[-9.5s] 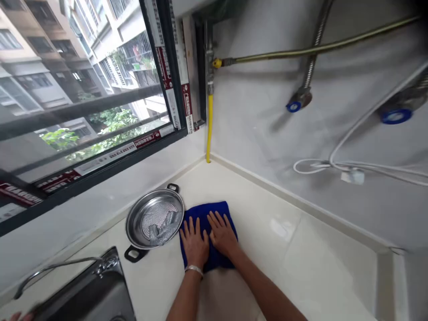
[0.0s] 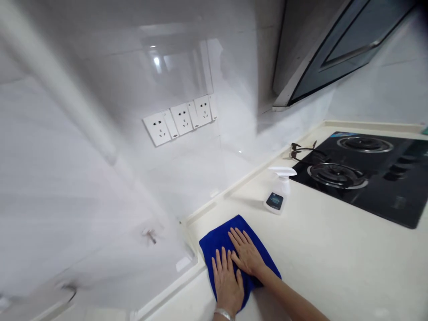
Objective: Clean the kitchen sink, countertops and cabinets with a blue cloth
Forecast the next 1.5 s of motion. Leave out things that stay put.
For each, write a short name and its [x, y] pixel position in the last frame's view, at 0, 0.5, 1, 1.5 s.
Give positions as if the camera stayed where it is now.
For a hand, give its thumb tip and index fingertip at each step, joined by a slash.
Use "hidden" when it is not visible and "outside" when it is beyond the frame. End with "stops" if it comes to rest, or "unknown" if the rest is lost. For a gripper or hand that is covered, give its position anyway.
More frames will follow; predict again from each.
blue cloth: [235, 263] outside outside outside
left hand: [239, 271]/[230, 251] outside outside outside
right hand: [236, 251]/[229, 232] outside outside outside

